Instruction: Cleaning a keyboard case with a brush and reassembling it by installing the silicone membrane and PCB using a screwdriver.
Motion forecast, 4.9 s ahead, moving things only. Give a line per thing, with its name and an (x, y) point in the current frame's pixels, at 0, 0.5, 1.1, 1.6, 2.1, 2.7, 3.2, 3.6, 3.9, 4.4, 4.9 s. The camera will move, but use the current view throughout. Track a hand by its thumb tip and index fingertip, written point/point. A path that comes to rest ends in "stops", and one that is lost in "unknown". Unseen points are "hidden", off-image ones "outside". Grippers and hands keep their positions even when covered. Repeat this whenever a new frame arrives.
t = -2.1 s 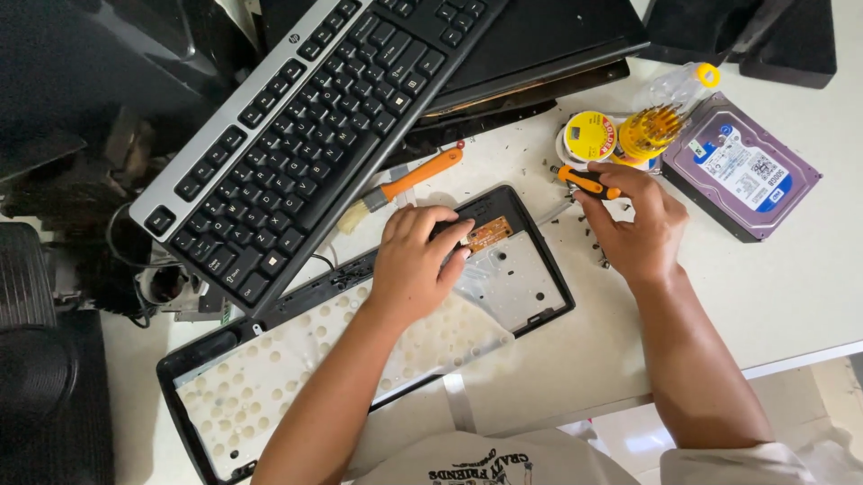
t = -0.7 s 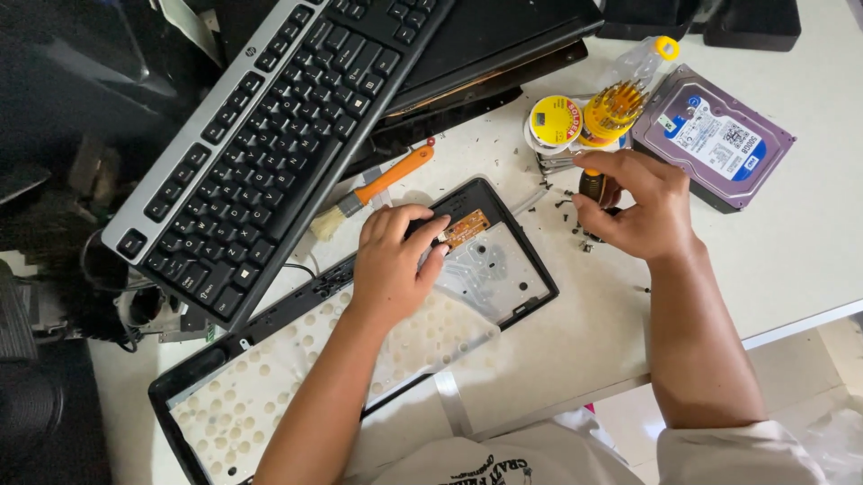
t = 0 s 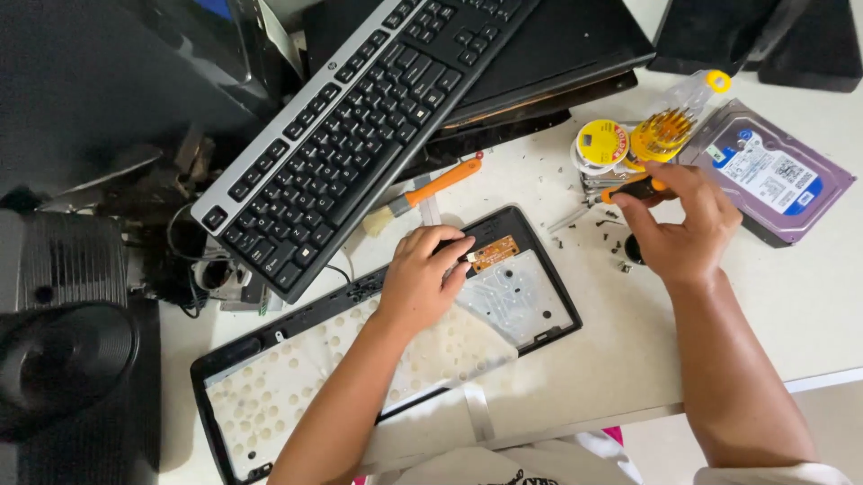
orange and black screwdriver: (634, 191) (596, 210) (593, 211) (600, 211) (624, 203) (620, 200) (613, 200) (618, 204) (565, 239) (541, 246) (540, 253)
right hand: (616, 195)/(651, 169) (580, 218)/(611, 186) (580, 219)/(616, 188) (591, 221)/(632, 187) (621, 202)/(655, 170) (609, 199)/(638, 176) (602, 200)/(635, 172) (614, 213)/(658, 177) (565, 253)/(597, 219) (557, 254)/(559, 235) (559, 257)/(557, 245)

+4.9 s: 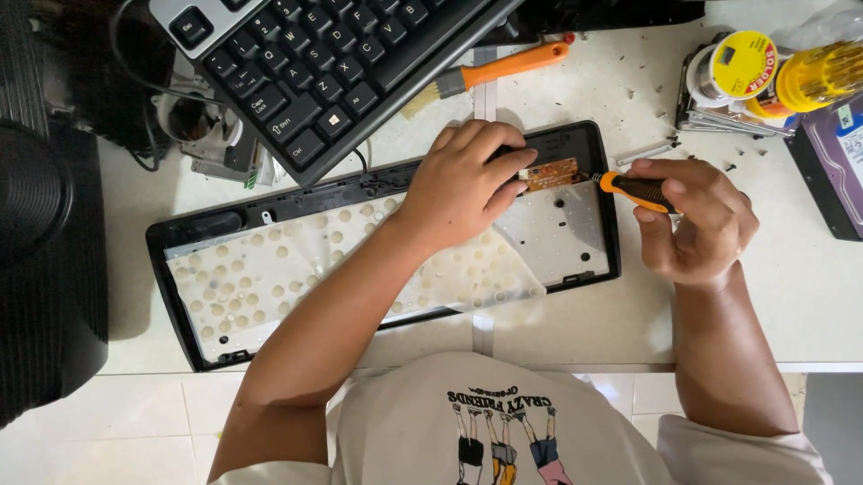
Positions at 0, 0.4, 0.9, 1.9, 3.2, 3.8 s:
left hand: (519, 183)/(532, 154) (519, 184)/(531, 155) (520, 183)/(533, 155) (541, 204)/(563, 180) (569, 181)/(573, 178) (571, 182)/(575, 178)
right hand: (653, 200)/(672, 188) (649, 203)/(669, 188) (653, 201)/(671, 186) (649, 199)/(669, 174) (645, 198)/(666, 158) (645, 191)/(640, 142)

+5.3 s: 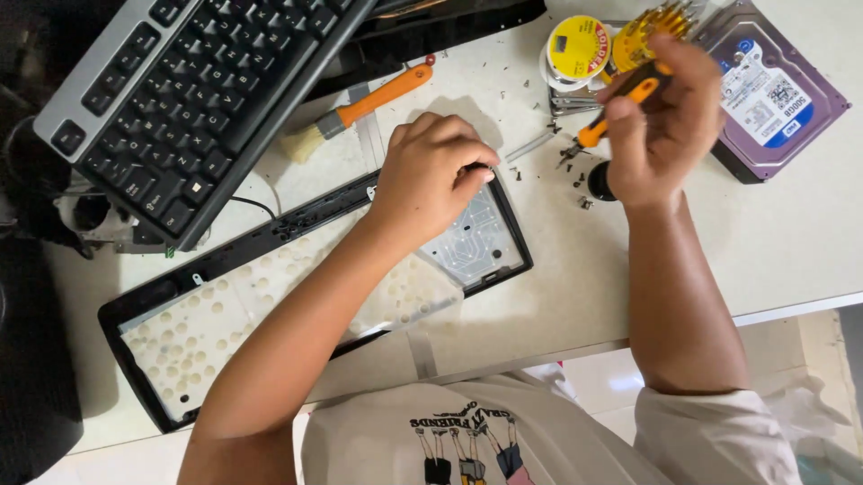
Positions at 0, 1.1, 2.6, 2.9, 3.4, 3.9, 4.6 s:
orange and black screwdriver: (616, 110) (551, 131) (519, 140) (527, 141) (524, 149) (508, 168) (486, 174)
left hand: (488, 172)/(493, 166) (437, 176)/(437, 155) (433, 196)/(459, 190) (444, 200)/(463, 188) (440, 195)/(460, 189) (447, 197)/(462, 189) (450, 194)/(457, 189)
right hand: (626, 94)/(652, 50) (544, 126)/(565, 88) (501, 145)/(546, 100) (510, 148)/(557, 102) (509, 162)/(555, 113) (499, 186)/(538, 142) (486, 189)/(497, 138)

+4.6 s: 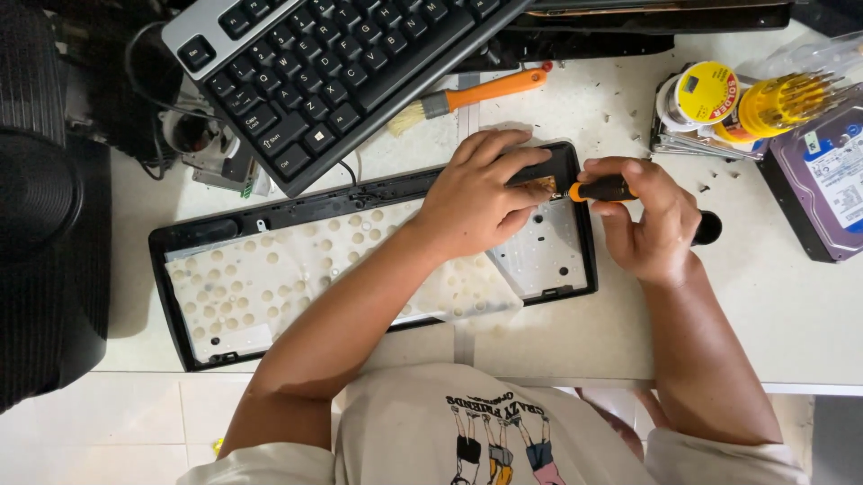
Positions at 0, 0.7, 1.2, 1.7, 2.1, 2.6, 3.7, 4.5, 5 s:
orange and black screwdriver: (601, 190) (598, 190) (593, 189) (589, 191) (583, 197) stops
right hand: (594, 205)/(625, 158) (588, 204)/(629, 154) (610, 200)/(629, 174) (592, 200)/(621, 185) (598, 210)/(615, 195) (584, 224)/(609, 200) (588, 224)/(602, 203) (590, 221)/(607, 185) (595, 212)/(603, 190)

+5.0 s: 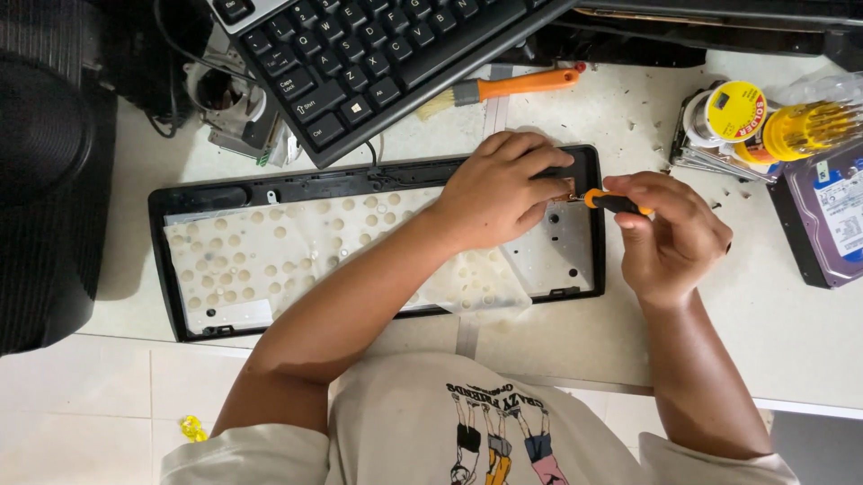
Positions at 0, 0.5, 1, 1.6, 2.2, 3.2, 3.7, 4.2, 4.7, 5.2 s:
orange and black screwdriver: (614, 202) (617, 197) (604, 203) (753, 161) (729, 150) (713, 158) (696, 147) (697, 150) (693, 155) (717, 166)
right hand: (624, 215)/(633, 195) (631, 207)/(641, 185) (601, 204)/(616, 197) (757, 161)/(831, 142) (719, 144)/(773, 141) (705, 170)/(760, 153) (691, 147)/(715, 146) (697, 149)/(718, 144) (692, 151)/(724, 147) (725, 160)/(748, 151)

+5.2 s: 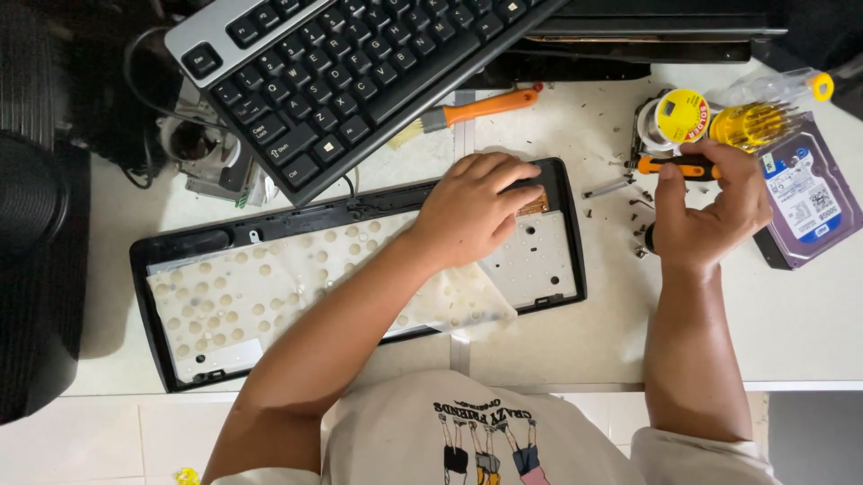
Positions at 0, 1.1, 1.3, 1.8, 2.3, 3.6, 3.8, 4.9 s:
orange and black screwdriver: (673, 167) (697, 168) (694, 165) (696, 167) (704, 167) (684, 167) (675, 156) (729, 175)
right hand: (680, 161)/(698, 151) (702, 163)/(726, 146) (698, 159)/(718, 142) (702, 162)/(723, 147) (717, 160)/(745, 141) (686, 156)/(709, 145) (671, 153)/(699, 146) (757, 162)/(757, 154)

